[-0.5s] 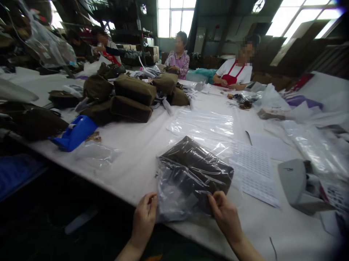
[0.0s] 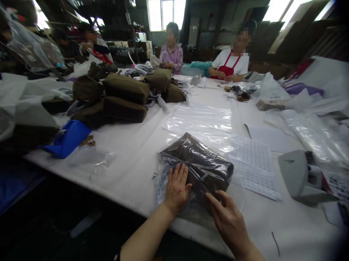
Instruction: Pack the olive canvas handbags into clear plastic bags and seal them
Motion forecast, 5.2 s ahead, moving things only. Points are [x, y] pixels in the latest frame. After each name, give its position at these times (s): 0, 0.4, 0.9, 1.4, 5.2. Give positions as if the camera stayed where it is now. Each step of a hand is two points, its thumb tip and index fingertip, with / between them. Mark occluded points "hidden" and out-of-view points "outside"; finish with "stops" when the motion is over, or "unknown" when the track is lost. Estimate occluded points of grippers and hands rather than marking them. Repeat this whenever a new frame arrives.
olive handbag in clear plastic bag: [195, 173] [194, 169] [195, 163] [196, 169] hidden
left hand: [190, 184]/[188, 168] [190, 177]/[190, 164] [189, 175]/[187, 161] [189, 176]/[182, 162] unknown
right hand: [214, 205]/[210, 194] [308, 210]/[312, 207] [338, 185]/outside [306, 188]/[319, 199] unknown

